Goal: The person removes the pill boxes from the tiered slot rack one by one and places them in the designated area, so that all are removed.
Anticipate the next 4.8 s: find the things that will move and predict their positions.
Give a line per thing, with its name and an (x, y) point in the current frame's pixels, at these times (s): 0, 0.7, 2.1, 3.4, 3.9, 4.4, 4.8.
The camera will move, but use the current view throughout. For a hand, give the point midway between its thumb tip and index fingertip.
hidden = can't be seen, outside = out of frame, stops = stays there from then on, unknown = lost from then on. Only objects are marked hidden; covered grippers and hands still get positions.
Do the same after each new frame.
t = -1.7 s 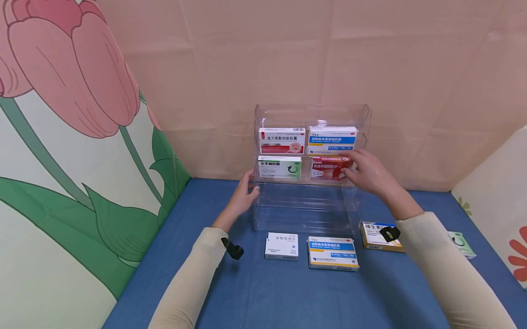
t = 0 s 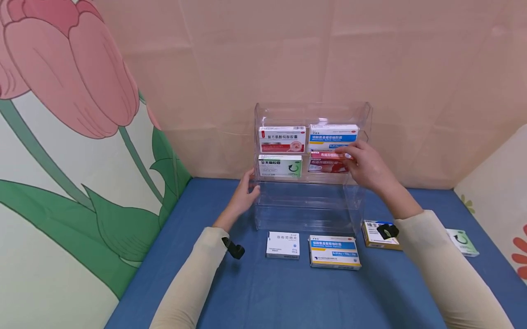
red pill box: (330, 163) (320, 188) (290, 258) (283, 278) stops
right hand: (336, 158) (328, 183) (294, 249) (295, 255) (298, 230) (300, 199) (298, 182)

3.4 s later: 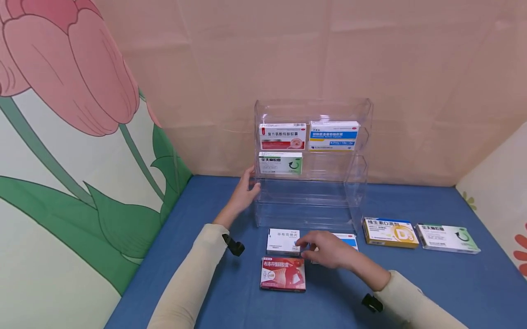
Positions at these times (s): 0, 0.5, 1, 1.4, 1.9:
right hand: (295, 252) (298, 226) (300, 195) (298, 179) unknown

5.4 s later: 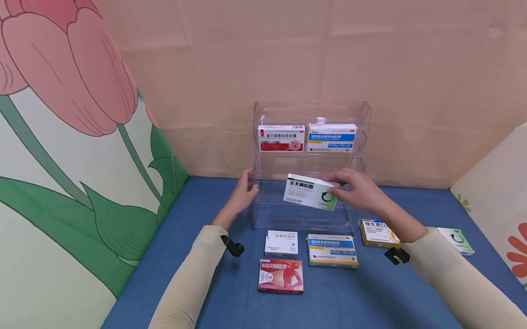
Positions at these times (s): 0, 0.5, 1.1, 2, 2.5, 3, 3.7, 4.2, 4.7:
white and green pill box: (311, 193) (315, 215) (325, 244) (341, 281) stops
right hand: (322, 187) (325, 208) (332, 234) (346, 268) (348, 273) (350, 261) (348, 193) (351, 156) (347, 135)

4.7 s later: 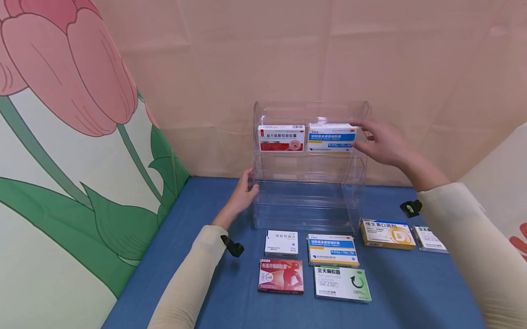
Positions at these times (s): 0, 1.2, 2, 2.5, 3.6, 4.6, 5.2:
white, blue and yellow pill box: (332, 137) (332, 138) (332, 137) (340, 123) (361, 167) (384, 215) (394, 239)
right hand: (347, 134) (338, 130) (343, 128) (355, 117) (375, 159) (394, 206) (403, 228)

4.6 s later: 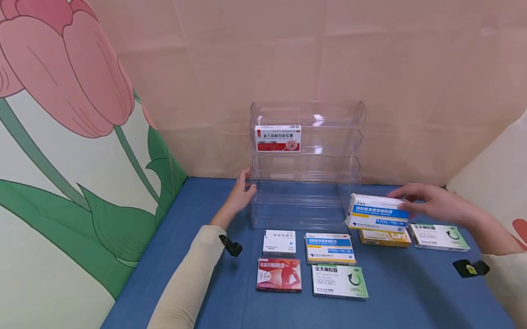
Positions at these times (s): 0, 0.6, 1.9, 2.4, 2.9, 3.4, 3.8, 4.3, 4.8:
white, blue and yellow pill box: (379, 213) (389, 236) (401, 266) (400, 266) (397, 263) stops
right hand: (389, 203) (398, 225) (408, 252) (407, 250) (404, 232) (379, 199) (352, 176) (326, 150) unknown

